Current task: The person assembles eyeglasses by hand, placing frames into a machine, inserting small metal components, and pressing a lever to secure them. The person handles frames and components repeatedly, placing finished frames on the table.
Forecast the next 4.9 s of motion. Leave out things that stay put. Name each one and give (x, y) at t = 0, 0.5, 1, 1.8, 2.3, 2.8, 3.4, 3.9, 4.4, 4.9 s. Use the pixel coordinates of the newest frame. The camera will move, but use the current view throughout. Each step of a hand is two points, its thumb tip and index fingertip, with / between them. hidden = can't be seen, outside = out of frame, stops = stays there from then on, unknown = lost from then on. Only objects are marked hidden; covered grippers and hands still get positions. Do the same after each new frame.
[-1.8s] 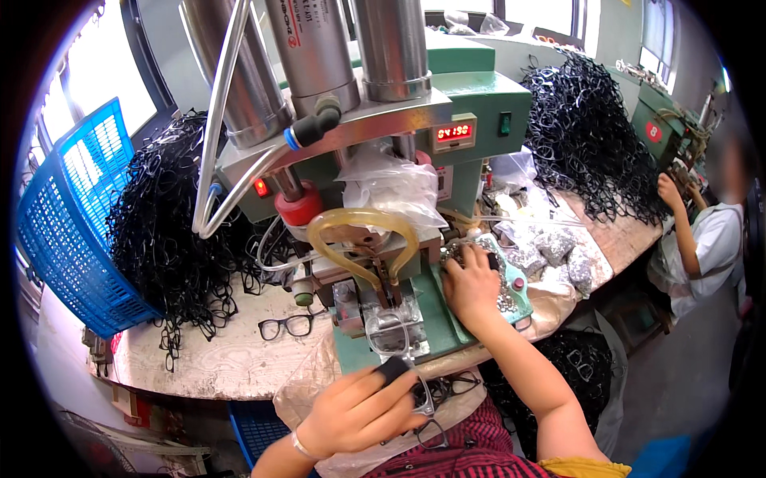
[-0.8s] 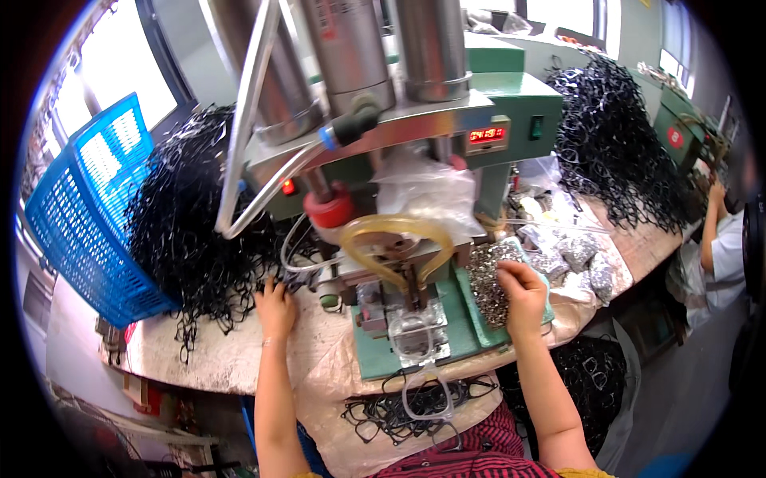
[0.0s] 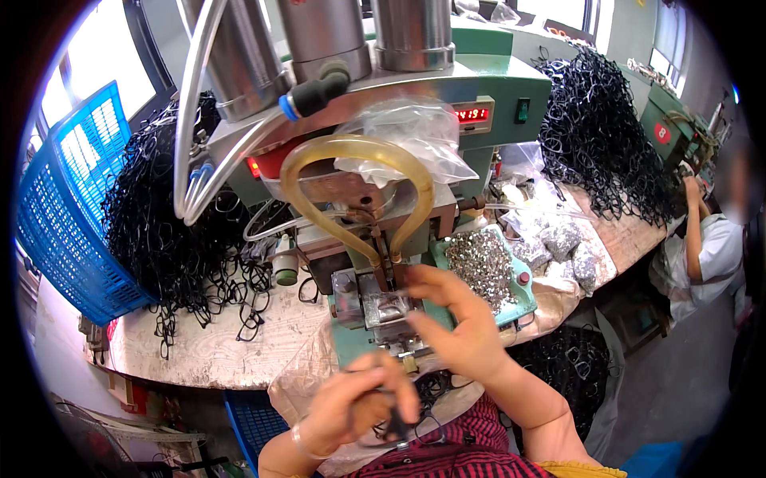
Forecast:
black eyeglass frame: (385, 404) (402, 355) (400, 358) (400, 358) hidden hidden hidden hidden hidden hidden
black eyeglass frame: hidden hidden (250, 315) (240, 312) (248, 348) (399, 355) (400, 358) (400, 358) (400, 358) hidden
black eyeglass frame: hidden hidden hidden hidden (298, 310) (298, 310) (298, 310) (265, 306) (288, 326) (393, 347)
left hand: (369, 361)/(382, 375) (404, 334)/(428, 356) (236, 333)/(232, 328) (236, 286)/(243, 295) (216, 316)/(241, 329) (407, 340)/(420, 356) (269, 346)/(267, 336) (267, 327)/(264, 332) (286, 326)/(286, 340) (418, 398)/(411, 399)
right hand: (418, 311)/(420, 271) (462, 286)/(465, 274) (502, 256)/(499, 253) (430, 291)/(431, 282) (402, 307)/(418, 258) (482, 288)/(484, 281) (506, 265)/(505, 261) (523, 303)/(525, 296) (410, 291)/(420, 265) (424, 309)/(424, 275)

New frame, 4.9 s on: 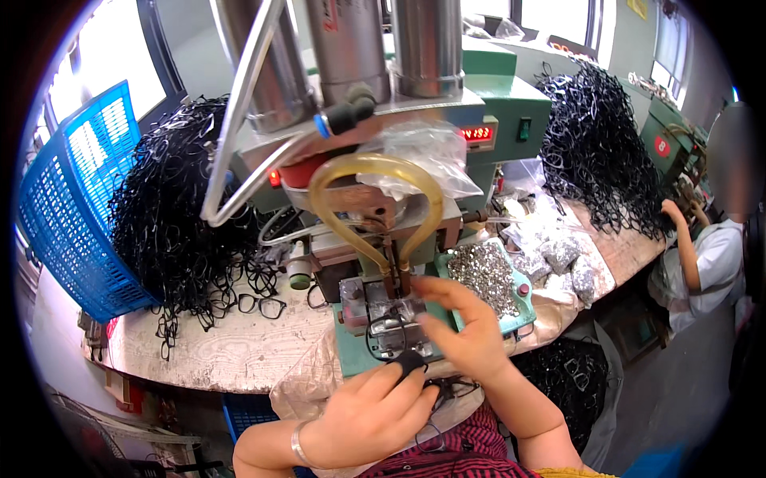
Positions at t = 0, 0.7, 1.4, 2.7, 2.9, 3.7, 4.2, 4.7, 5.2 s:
black eyeglass frame: (395, 353) (409, 365) (409, 365) hidden hidden hidden hidden hidden hidden
black eyeglass frame: (260, 306) (260, 306) (259, 331) (401, 364) (400, 360) (405, 359) (405, 359) (402, 356) hidden
black eyeglass frame: hidden hidden hidden hidden hidden (264, 276) (249, 328) (344, 353) (401, 348)
left hand: (419, 402)/(412, 403) (354, 410)/(332, 401) (262, 329)/(261, 327) (411, 353)/(423, 365) (411, 347)/(421, 358) (273, 283)/(266, 286) (247, 313)/(256, 310) (366, 379)/(329, 382) (445, 402)/(414, 393)
right hand: (424, 316)/(425, 284) (497, 284)/(496, 278) (524, 318)/(525, 314) (476, 296)/(481, 283) (485, 293)/(487, 287) (486, 283)/(487, 278) (453, 304)/(451, 295) (405, 303)/(421, 262) (483, 297)/(488, 287)

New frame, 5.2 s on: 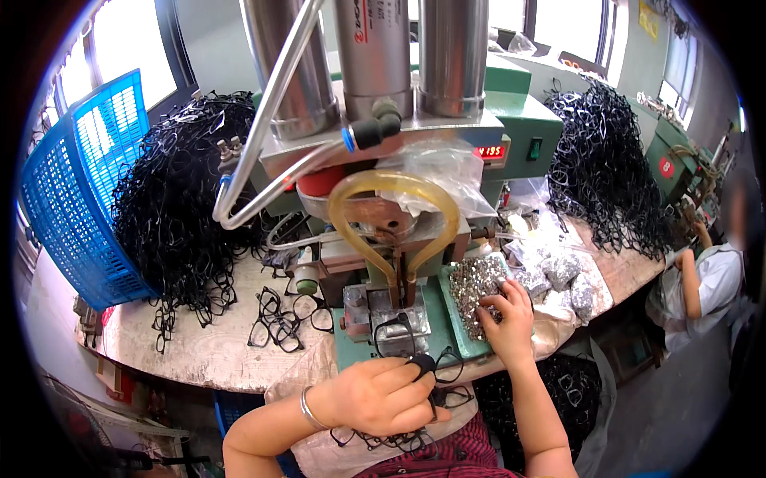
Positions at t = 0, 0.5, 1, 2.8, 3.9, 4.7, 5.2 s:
black eyeglass frame: (314, 313) (314, 313) (312, 308) (398, 372) (398, 372) hidden hidden
black eyeglass frame: hidden hidden hidden hidden (244, 284) (401, 361) (398, 366)
left hand: (440, 411)/(411, 401) (332, 419)/(313, 409) (305, 285)/(299, 287) (404, 400)/(416, 406) (245, 249)/(244, 263) (406, 388)/(412, 378) (396, 395)/(400, 379)
right hand: (482, 311)/(487, 301) (499, 296)/(497, 291) (473, 301)/(476, 293) (497, 298)/(497, 294) (440, 316)/(441, 306) (468, 310)/(471, 295) (451, 286)/(452, 280)

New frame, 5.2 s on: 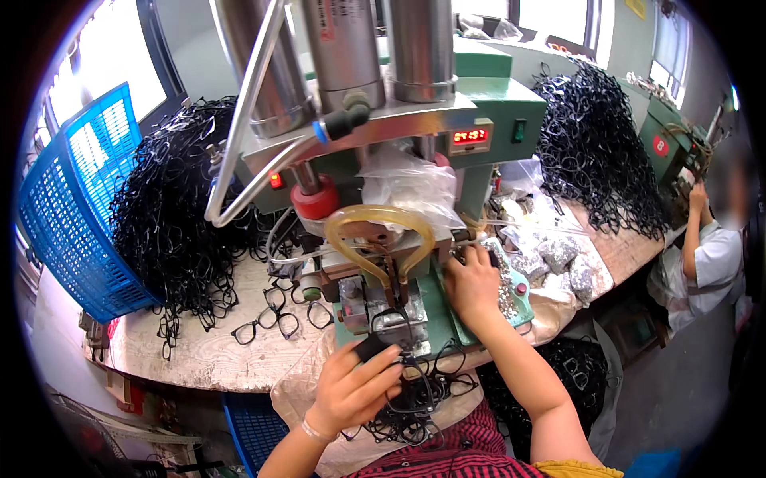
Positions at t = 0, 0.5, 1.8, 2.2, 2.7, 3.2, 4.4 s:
black eyeglass frame: (311, 306) (311, 306) (386, 402) (401, 358) (410, 357) (410, 357) hidden
black eyeglass frame: hidden hidden hidden hidden hidden (298, 266) (405, 354)
left hand: (399, 384)/(401, 368) (285, 317)/(288, 306) (368, 357)/(389, 369) (404, 332)/(418, 346) (295, 334)/(295, 323) (309, 274)/(307, 268) (405, 376)/(416, 364)
right hand: (451, 274)/(451, 268) (482, 268)/(482, 262) (412, 325)/(416, 283) (477, 298)/(481, 288) (515, 290)/(518, 290) (504, 301)/(505, 295) (481, 292)/(487, 278)

